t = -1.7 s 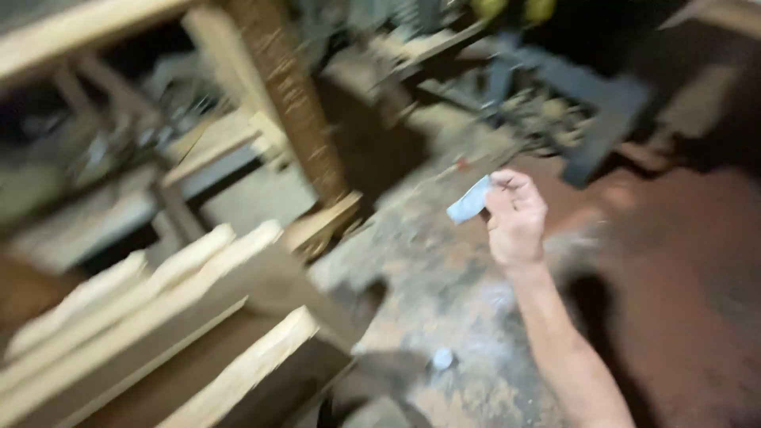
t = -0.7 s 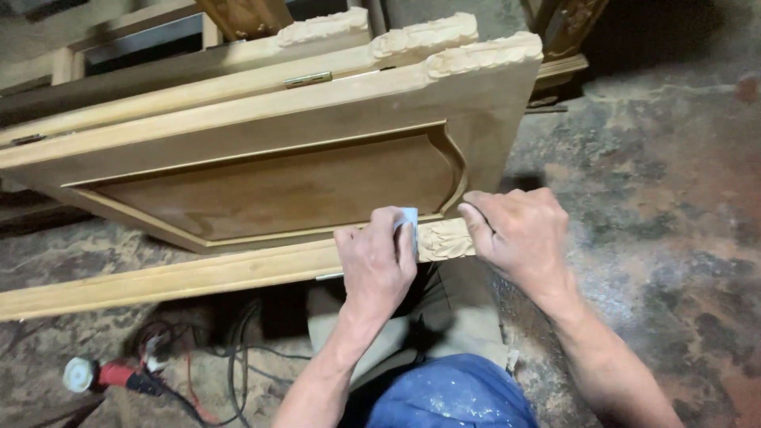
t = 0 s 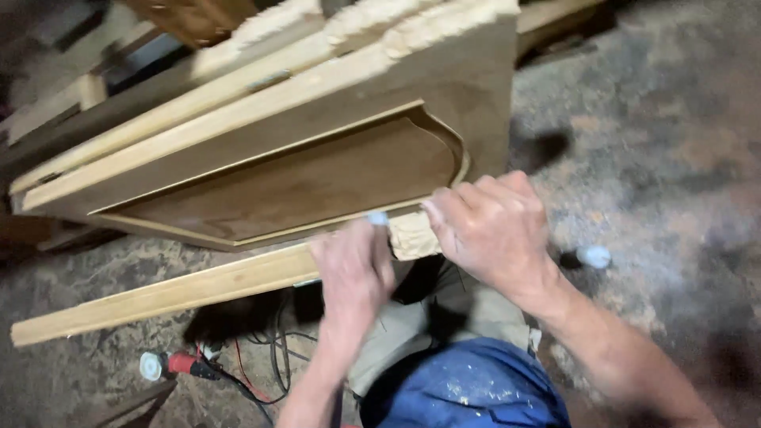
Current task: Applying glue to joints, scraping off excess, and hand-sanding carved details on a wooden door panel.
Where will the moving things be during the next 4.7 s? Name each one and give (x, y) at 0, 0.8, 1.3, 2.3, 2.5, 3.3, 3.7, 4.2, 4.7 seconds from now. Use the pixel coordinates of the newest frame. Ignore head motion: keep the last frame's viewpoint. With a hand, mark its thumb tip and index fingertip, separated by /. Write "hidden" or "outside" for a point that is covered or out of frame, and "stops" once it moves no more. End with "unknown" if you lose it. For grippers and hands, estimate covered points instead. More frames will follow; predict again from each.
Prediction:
folded light-blue sandpaper: (378, 222) (368, 205) (364, 210) (355, 194) (359, 212) (344, 223) (315, 227) (362, 227) (381, 225)
wooden door panel with carved edge: (256, 276) (254, 274) (254, 258) (275, 222) (271, 229) (233, 250) (205, 261) (210, 272) (218, 277)
left hand: (374, 224)/(378, 245) (368, 219)/(371, 243) (368, 216)/(370, 238) (365, 205)/(366, 228) (352, 217)/(357, 227) (345, 233)/(340, 240) (327, 239)/(323, 241) (352, 228)/(345, 248) (376, 229)/(366, 237)
right hand: (436, 198)/(448, 212) (422, 197)/(443, 207) (418, 169)/(441, 196) (435, 160)/(447, 188) (427, 171)/(442, 191) (434, 174)/(434, 183) (432, 181)/(438, 191) (433, 181)/(439, 189) (430, 188)/(440, 196)

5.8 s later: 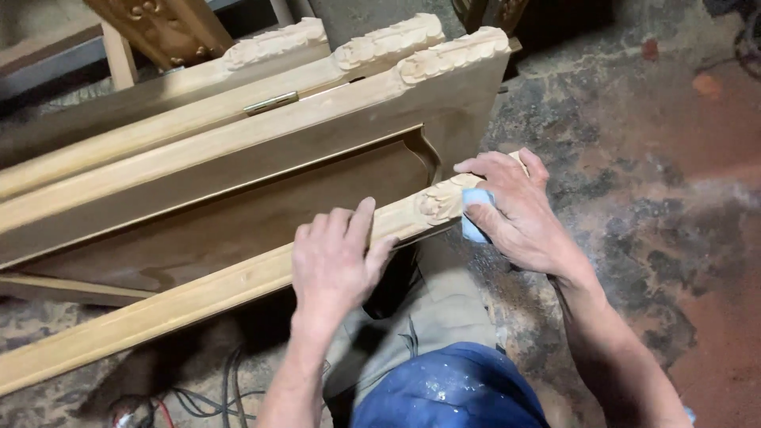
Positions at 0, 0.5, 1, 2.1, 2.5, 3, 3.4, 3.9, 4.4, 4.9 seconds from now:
folded light-blue sandpaper: (476, 214) (436, 223) (427, 225) (467, 241) (433, 228) (437, 207) (441, 204) (430, 189) (429, 214) (424, 220)
wooden door panel with carved edge: (238, 285) (235, 296) (240, 308) (252, 330) (262, 319) (284, 293) (302, 283) (292, 288) (291, 290) (320, 267)
left hand: (395, 236)/(371, 198) (401, 247)/(370, 213) (402, 256)/(370, 222) (464, 281)/(446, 233) (429, 227)/(427, 198) (443, 222)/(439, 218) (440, 214)/(435, 232) (431, 204)/(429, 211) (441, 222)/(424, 190) (433, 223)/(431, 216)
right hand: (462, 205)/(474, 212) (414, 234)/(440, 226) (430, 233)/(446, 230) (459, 232)/(466, 249) (469, 223)/(467, 204) (479, 212)/(472, 197) (485, 211)/(473, 195) (479, 210)/(469, 195) (480, 207)/(468, 194) (489, 199)/(473, 185)

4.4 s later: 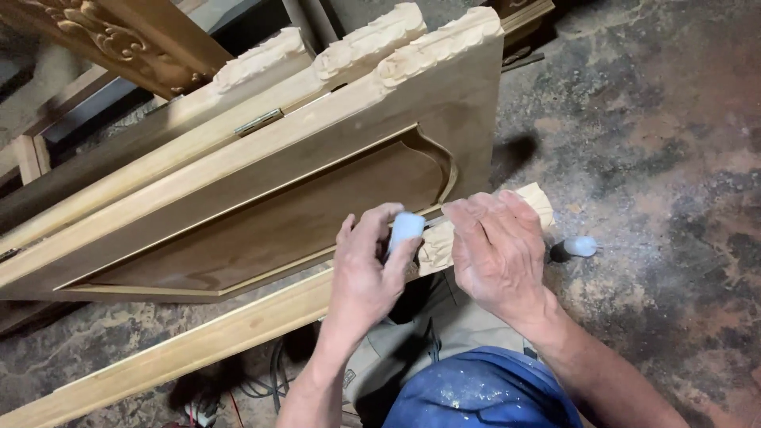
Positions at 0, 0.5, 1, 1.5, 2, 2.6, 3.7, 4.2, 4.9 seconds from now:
folded light-blue sandpaper: (405, 232) (394, 242) (408, 236) (399, 241) (416, 244) (401, 241) (397, 232) (396, 237) (385, 244)
wooden door panel with carved edge: (256, 321) (274, 303) (264, 307) (266, 302) (268, 302) (265, 307) (272, 298) (284, 294) (281, 296)
left hand: (418, 239)/(399, 206) (404, 244)/(402, 237) (399, 241)/(404, 240) (408, 243)/(405, 237) (407, 243)/(411, 243) (387, 244)/(399, 245) (405, 218)/(400, 227) (409, 224)/(399, 233) (419, 251)/(414, 257)
right hand: (458, 223)/(444, 210) (466, 215)/(446, 201) (455, 216)/(441, 204) (455, 215)/(441, 204) (455, 216)/(442, 204) (453, 216)/(441, 205) (450, 210)/(437, 198) (452, 214)/(439, 203) (451, 207)/(436, 193)

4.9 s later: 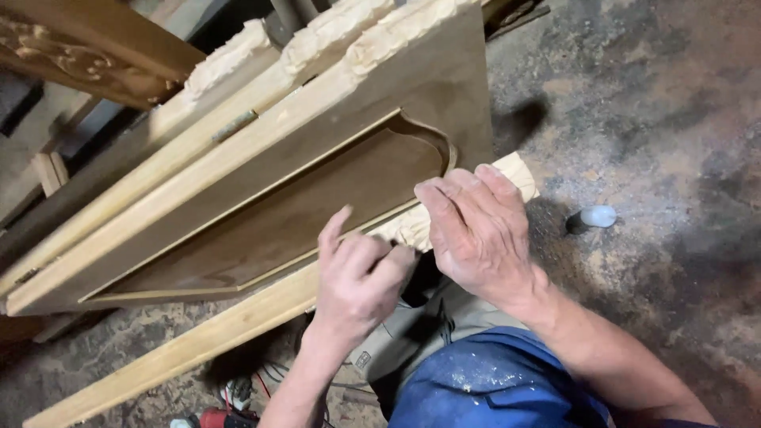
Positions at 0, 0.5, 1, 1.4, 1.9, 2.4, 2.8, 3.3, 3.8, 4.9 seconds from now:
folded light-blue sandpaper: (371, 246) (362, 252) (395, 233) (424, 217) hidden hidden hidden hidden hidden (473, 225)
wooden door panel with carved edge: (262, 311) (252, 326) (263, 322) (271, 325) (289, 311) (336, 297) (342, 292) (344, 288) (354, 287) (330, 286)
left hand: (406, 251)/(402, 258) (356, 254)/(360, 253) (432, 232)/(414, 236) (429, 225)/(419, 226) (465, 191)/(462, 194) (474, 196)/(473, 197) (479, 194)/(468, 196) (474, 187)/(461, 185) (484, 172)/(476, 182) (479, 212)/(473, 226)
right hand: (435, 202)/(418, 189) (448, 215)/(427, 196) (492, 164)/(465, 157) (525, 162)/(501, 140) (543, 159)/(521, 140) (543, 161)/(522, 140) (541, 159)/(521, 138) (536, 161)/(518, 139) (538, 156)/(522, 129) (540, 151)/(525, 127)

